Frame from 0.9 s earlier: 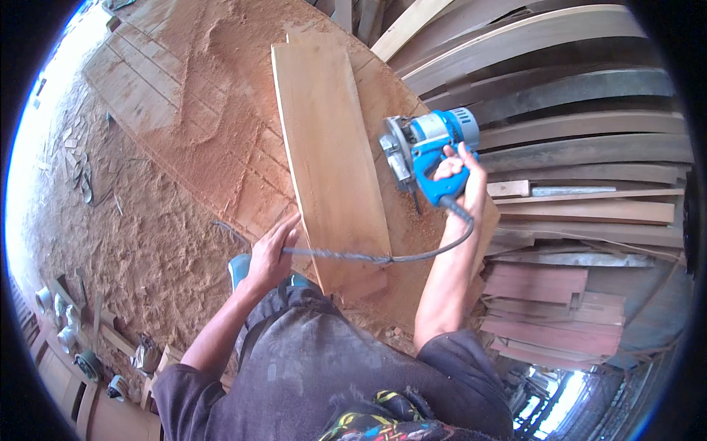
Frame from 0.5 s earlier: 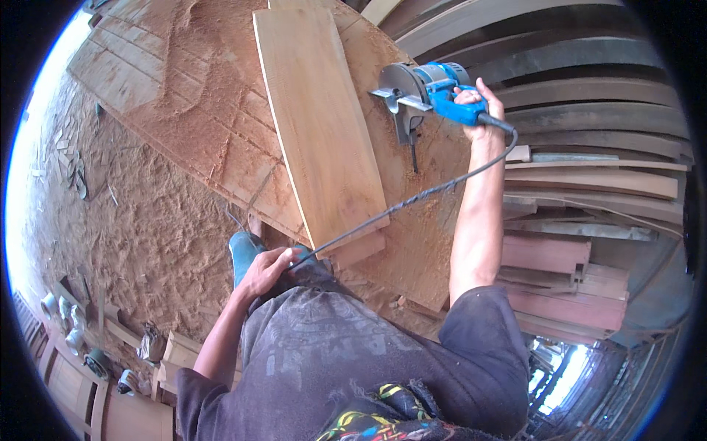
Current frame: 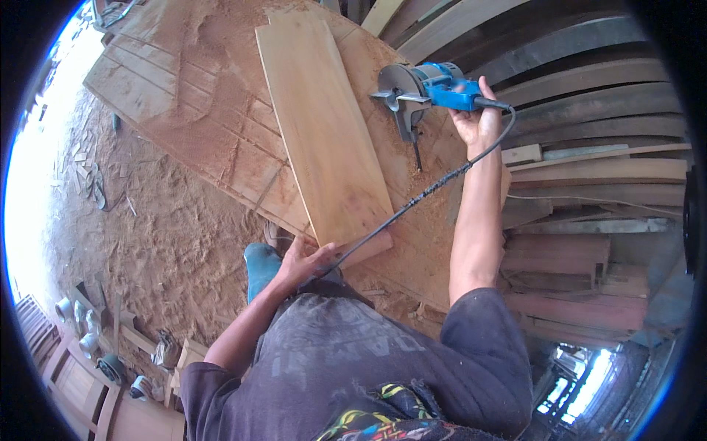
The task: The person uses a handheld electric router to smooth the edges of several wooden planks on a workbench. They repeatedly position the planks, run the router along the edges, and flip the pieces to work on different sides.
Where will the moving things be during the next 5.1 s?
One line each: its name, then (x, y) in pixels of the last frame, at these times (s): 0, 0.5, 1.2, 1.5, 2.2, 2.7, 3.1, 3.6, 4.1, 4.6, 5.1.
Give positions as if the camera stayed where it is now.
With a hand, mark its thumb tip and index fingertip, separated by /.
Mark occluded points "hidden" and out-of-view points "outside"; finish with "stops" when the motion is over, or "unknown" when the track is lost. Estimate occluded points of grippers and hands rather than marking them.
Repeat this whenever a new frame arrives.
wide wooden plank: (323, 132) (323, 132) (316, 129) (306, 131) (269, 126) (266, 188) (283, 196) (262, 217) (424, 238) (474, 294) (460, 267)
black power cord: (431, 190) (411, 185) (478, 243) (454, 239) (447, 231) stops
left hand: (332, 247)/(315, 247) (333, 249)/(302, 229) (368, 224)/(377, 192) (367, 232)/(372, 210) (238, 190)/(231, 201) (268, 265)/(289, 270) (285, 279)/(301, 281) (250, 278)/(252, 242) (431, 345)/(429, 288) (438, 260)/(433, 230) (427, 259)/(431, 231)
right hand: (484, 77)/(468, 83) (463, 151)/(419, 141) (441, 232)/(427, 225) (411, 243)/(404, 233) (398, 293)/(394, 287) (338, 290)/(335, 279) (294, 230)/(266, 236) (300, 256)/(308, 239) (496, 299)/(470, 267) (491, 313)/(482, 307) (484, 280)/(473, 276)

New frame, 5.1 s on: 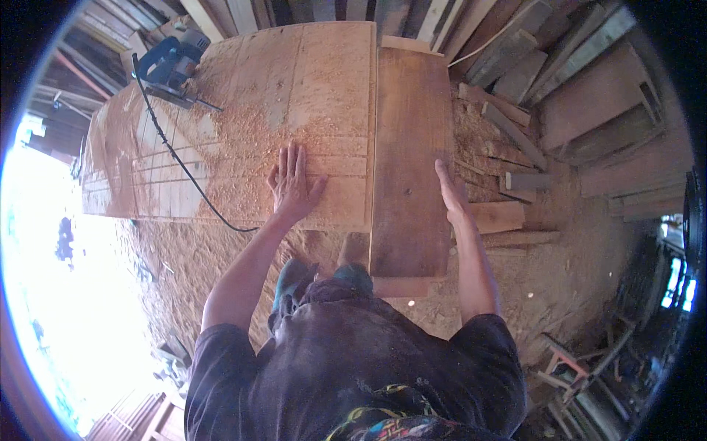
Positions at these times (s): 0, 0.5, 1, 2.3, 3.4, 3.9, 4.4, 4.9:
wide wooden plank: (411, 163) (407, 151) (409, 175) (366, 361) hidden hidden hidden hidden
left hand: (322, 177)/(299, 146) (325, 182)/(299, 150) (320, 181)/(296, 149) (306, 167)/(290, 137) (300, 203)/(275, 186) (309, 236)/(307, 226) (273, 338)/(276, 337) (265, 318)/(268, 316)
right hand: (437, 161)/(444, 166) (432, 145)/(442, 152) (439, 177)/(445, 183) (374, 356)/(380, 367) (466, 262)/(464, 267) (438, 241)/(437, 243) (313, 272)/(316, 270) (136, 143)/(143, 138)

